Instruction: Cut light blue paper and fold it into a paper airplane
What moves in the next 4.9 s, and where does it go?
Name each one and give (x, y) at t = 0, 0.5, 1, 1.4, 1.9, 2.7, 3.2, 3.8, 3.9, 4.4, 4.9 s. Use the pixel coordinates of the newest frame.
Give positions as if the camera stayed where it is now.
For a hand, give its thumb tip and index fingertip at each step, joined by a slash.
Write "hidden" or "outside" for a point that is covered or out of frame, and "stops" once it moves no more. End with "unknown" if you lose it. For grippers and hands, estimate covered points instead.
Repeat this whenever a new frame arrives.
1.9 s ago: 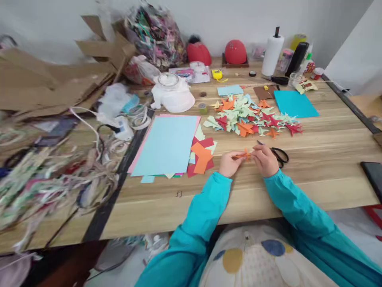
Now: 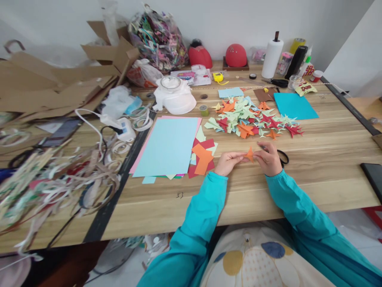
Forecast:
small orange paper airplane: (249, 155) (267, 140) (271, 139) (295, 139) (290, 135) stops
light blue paper sheet: (168, 146) (168, 146) (168, 146) (168, 146) (168, 146) (168, 146) (167, 141) (163, 142) (162, 143) stops
left hand: (245, 158)/(247, 154) (236, 150)/(236, 149) (237, 151)/(238, 149) (236, 151)/(238, 150) (238, 153)/(239, 152) (239, 153)/(243, 151) (190, 154)/(181, 155) (178, 154)/(180, 157) (176, 154)/(179, 157) (177, 154)/(177, 160) (170, 153)/(171, 158)
right hand: (255, 156)/(252, 155) (270, 146)/(269, 145) (273, 145)/(273, 143) (296, 140)/(296, 141) (291, 136)/(293, 135) (251, 165)/(248, 165) stops

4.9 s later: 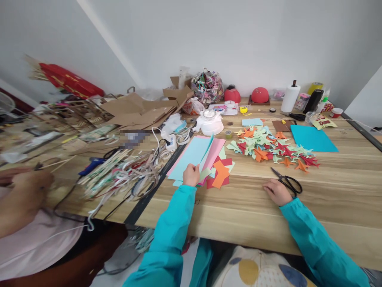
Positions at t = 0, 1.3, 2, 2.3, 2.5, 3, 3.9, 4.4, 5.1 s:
light blue paper sheet: (193, 156) (197, 155) (195, 157) (201, 148) (202, 144) (216, 177) (257, 218) (262, 192) (259, 212)
left hand: (198, 165)/(198, 170) (204, 168)/(202, 171) (201, 170)/(202, 168) (199, 168)/(201, 163) (198, 166)/(200, 160) (214, 190)/(214, 181) (218, 210)/(219, 213) (228, 191)/(242, 185) (229, 211)/(238, 207)
right hand: (266, 187)/(262, 189) (265, 187)/(263, 188) (265, 187)/(262, 188) (266, 187)/(262, 188) (265, 187)/(262, 188) (264, 191)/(261, 179) (285, 210)/(280, 205) (294, 204)/(289, 198) (281, 220)/(276, 207)

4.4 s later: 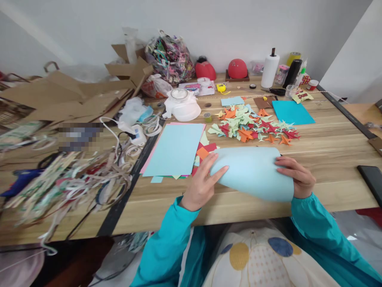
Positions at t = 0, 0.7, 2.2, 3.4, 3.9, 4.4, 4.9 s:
light blue paper sheet: (251, 171) (249, 190) (243, 172) (248, 175) (251, 178) (244, 174) (243, 172)
left hand: (214, 177)/(228, 168) (220, 195)/(228, 189) (224, 176)/(220, 186) (243, 193)/(238, 173) unknown
right hand: (282, 176)/(277, 172) (269, 191)/(264, 181) (266, 175)/(265, 172) (268, 179)/(267, 173) (268, 178)/(266, 172) (269, 172)/(270, 165) (268, 172)/(268, 166)

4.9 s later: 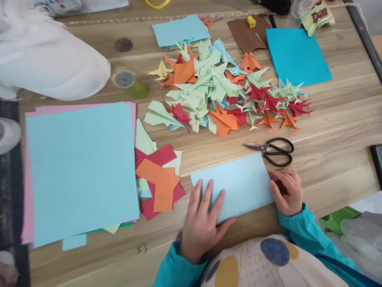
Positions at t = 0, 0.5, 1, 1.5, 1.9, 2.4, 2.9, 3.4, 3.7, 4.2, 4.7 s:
light blue paper sheet: (233, 187) (235, 187) (238, 184) (239, 182) (239, 183) (239, 185) (237, 188) stops
left hand: (232, 216)/(225, 192) (231, 215)/(227, 192) (229, 213)/(228, 192) (229, 201)/(227, 187) (233, 197)/(228, 180) (237, 197)/(227, 179) (238, 197)/(226, 179) (244, 202)/(227, 180) (244, 204)/(226, 181) (245, 204)/(226, 180) (243, 209)/(225, 181)
right hand: (271, 182)/(270, 173) (274, 181)/(271, 175) (229, 221)/(233, 192) (230, 212)/(233, 190) (232, 212)/(233, 188) (235, 220)/(234, 189) (242, 227)/(243, 195) (244, 238)/(248, 202) (244, 234)/(246, 199) (245, 235)/(243, 204) (246, 236)/(245, 204)

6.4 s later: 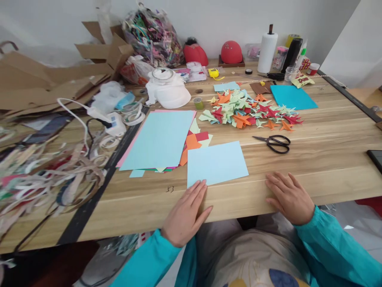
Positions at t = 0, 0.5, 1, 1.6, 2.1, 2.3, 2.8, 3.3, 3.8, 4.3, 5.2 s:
light blue paper sheet: (217, 163) (242, 152) (242, 150) (239, 153) (237, 155) (237, 156) (231, 150) (246, 130) (245, 135) (247, 158) (246, 158)
pale green paper scrap: (206, 143) (206, 143) (206, 143) (206, 143) (206, 143) (206, 143) (213, 148) (216, 135) (189, 142) stops
left hand: (212, 208)/(211, 185) (246, 189)/(241, 169) (242, 183)/(241, 169) (216, 183)/(222, 174) (210, 177)/(216, 173) (210, 176)/(219, 173) (203, 152)/(204, 140) (221, 131)/(204, 120) (216, 131)/(209, 120) (237, 142)/(237, 142) (230, 136)/(233, 144)
right hand: (267, 197)/(266, 183) (251, 185)/(248, 169) (247, 183)/(246, 167) (271, 175)/(267, 165) (268, 172)/(266, 163) (257, 170)/(256, 160) (251, 153)/(247, 154) (267, 133)/(266, 134) (266, 135)/(265, 136) (259, 142)/(259, 145) (262, 140)/(260, 143)

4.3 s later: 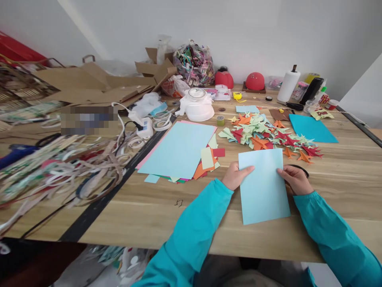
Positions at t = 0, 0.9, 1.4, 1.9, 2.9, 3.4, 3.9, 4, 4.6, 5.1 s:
light blue paper sheet: (263, 186) (262, 186) (285, 160) (273, 166) (270, 167) (259, 164) (251, 164) (249, 164) (244, 164) (246, 169)
left hand: (256, 168)/(255, 166) (251, 160)/(251, 168) (248, 158)/(247, 154) (258, 178)/(261, 172) (263, 185)/(257, 188) (252, 174)/(252, 175) (263, 182)/(262, 184) (261, 180)/(260, 182) (252, 175)/(255, 177) (265, 186)/(261, 187)
right hand: (278, 171)/(276, 173) (281, 168)/(277, 170) (305, 169)/(303, 163) (275, 178)/(267, 175) (268, 185)/(263, 186) (273, 181)/(271, 181) (268, 186)/(265, 185) (270, 185)/(267, 185) (280, 178)/(277, 179) (271, 184)/(265, 185)

